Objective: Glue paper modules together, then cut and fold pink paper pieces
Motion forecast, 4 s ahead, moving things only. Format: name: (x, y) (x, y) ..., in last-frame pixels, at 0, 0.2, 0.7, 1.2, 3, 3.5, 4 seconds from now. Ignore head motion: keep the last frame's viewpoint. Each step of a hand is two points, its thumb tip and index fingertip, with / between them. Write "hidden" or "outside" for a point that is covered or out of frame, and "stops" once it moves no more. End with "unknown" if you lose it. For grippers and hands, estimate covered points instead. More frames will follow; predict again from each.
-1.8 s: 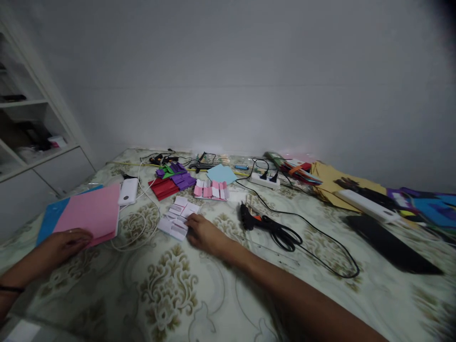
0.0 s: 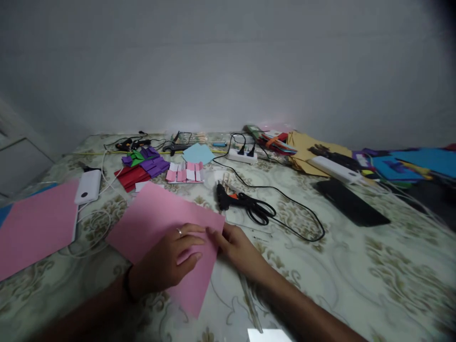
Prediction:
pink paper sheet: (168, 242) (166, 234) (159, 238) (159, 240) (15, 237) (28, 229) (32, 230)
pink paper sheet: hidden hidden hidden hidden (161, 303) (163, 304) (176, 278)
left hand: (195, 250)/(209, 240) (181, 233)/(192, 218) (185, 244)/(200, 236) (181, 242)/(196, 239) outside (18, 213)/(13, 206) (42, 216)/(41, 208)
right hand: (205, 226)/(204, 239) (207, 232)/(206, 245) (209, 245)/(190, 232) (208, 244)/(191, 239) (195, 249)/(207, 265) (198, 248)/(212, 263) (210, 234)/(219, 249)

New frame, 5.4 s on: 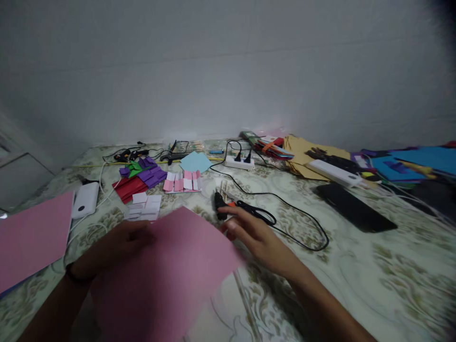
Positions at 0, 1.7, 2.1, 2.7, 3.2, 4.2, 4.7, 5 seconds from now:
pink paper sheet: (168, 271) (178, 240) (180, 226) (190, 254) (186, 276) (180, 281) (179, 282) (189, 258)
left hand: (158, 236)/(157, 242) (153, 223)/(153, 223) (157, 232)/(158, 236) (143, 220)/(167, 218) (170, 256)/(183, 234) (171, 256)/(185, 238) (171, 254)/(185, 240) unknown
right hand: (226, 221)/(217, 213) (199, 269)/(192, 263) (211, 236)/(205, 232) (208, 238)/(212, 247) (202, 247)/(208, 256) (194, 284)/(186, 248) (204, 262)/(198, 245) (224, 221)/(229, 198)

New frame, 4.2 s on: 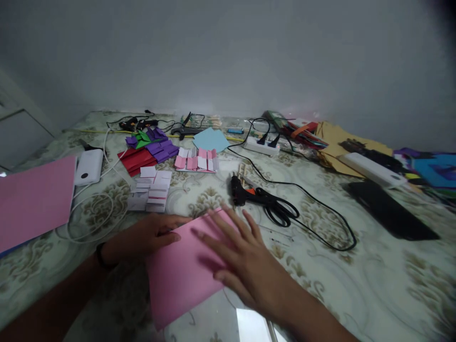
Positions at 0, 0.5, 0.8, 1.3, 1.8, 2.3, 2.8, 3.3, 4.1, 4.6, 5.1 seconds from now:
pink paper sheet: (192, 264) (190, 264) (203, 242) (219, 212) (209, 221) (215, 220) (203, 246) (208, 243) (208, 244) (214, 268) (216, 270)
right hand: (209, 270)/(199, 231) (219, 247)/(211, 228) (252, 208)/(255, 182) (223, 239)/(222, 227) (216, 243)/(215, 239) (221, 239)/(220, 236) (216, 246)/(207, 233) (221, 233)/(216, 229) (217, 242)/(217, 225) (224, 234)/(228, 208) (220, 237)/(220, 218)

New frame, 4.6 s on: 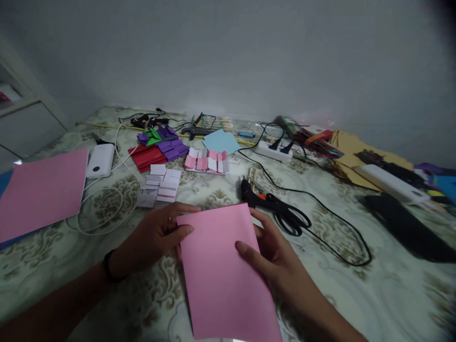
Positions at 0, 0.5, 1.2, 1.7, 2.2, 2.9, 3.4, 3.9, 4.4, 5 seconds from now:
pink paper sheet: (224, 272) (226, 274) (226, 276) (222, 278) (223, 281) (224, 285) (223, 289) (220, 277) (225, 256) (227, 243)
left hand: (193, 228)/(200, 214) (192, 227)/(199, 215) (192, 229)/(199, 218) (192, 228)/(198, 217) (192, 230)/(201, 217) (195, 235)/(203, 222) (194, 236)/(203, 224) (193, 225)/(195, 199) (198, 238)/(185, 246) (197, 240)/(188, 247)
right hand: (237, 237)/(240, 211) (233, 241)/(231, 221) (236, 233)/(231, 239) (241, 232)/(247, 251) (247, 226)/(244, 238) (248, 223)/(249, 242) (251, 222)/(248, 232) (239, 228)/(247, 246) (250, 219)/(256, 235) (255, 217)/(253, 225)

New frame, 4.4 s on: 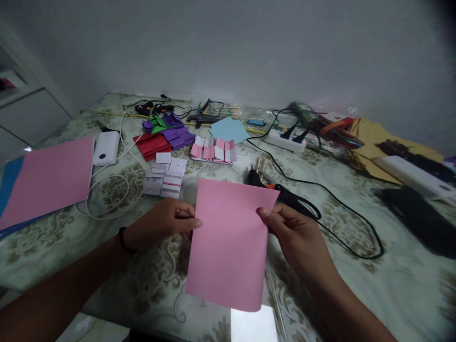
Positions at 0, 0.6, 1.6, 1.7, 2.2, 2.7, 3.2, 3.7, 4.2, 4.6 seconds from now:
pink paper sheet: (230, 242) (233, 231) (230, 226) (228, 224) (226, 221) (224, 215) (227, 210) (226, 205) (226, 203) (229, 201)
left hand: (203, 225)/(190, 232) (203, 227)/(193, 234) (202, 226)/(188, 234) (202, 224)/(189, 233) (199, 220)/(189, 229) (198, 212)/(187, 222) (200, 210)/(191, 220) (200, 211)/(188, 222) (201, 215)/(184, 225) (201, 215)/(188, 227)
right hand: (258, 207)/(263, 224) (263, 206)/(260, 214) (256, 207)/(256, 225) (257, 207)/(255, 223) (256, 209)/(254, 221) (254, 210)/(254, 221) (254, 211)/(254, 222) (253, 210)/(252, 220) (254, 209)/(251, 224) (251, 212)/(252, 226)

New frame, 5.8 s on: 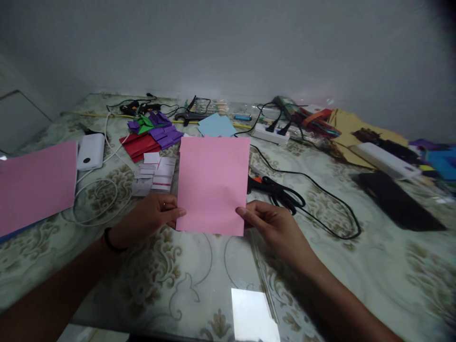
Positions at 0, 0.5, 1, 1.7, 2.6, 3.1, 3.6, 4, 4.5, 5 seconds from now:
pink paper sheet: (212, 185) (209, 184) (206, 186) (209, 201) (213, 223) (212, 242) (213, 247) (215, 250) (217, 262) (218, 271)
left hand: (188, 211)/(176, 220) (186, 206)/(175, 216) (185, 205)/(180, 209) (189, 209)/(193, 193) unknown
right hand: (235, 206)/(239, 222) (234, 207)/(240, 219) (236, 210)/(241, 221) (232, 209)/(244, 226) (237, 207)/(245, 226) (234, 211)/(237, 231) (233, 208)/(245, 228) (233, 209)/(242, 227) (238, 204)/(250, 226) (236, 206)/(249, 229)

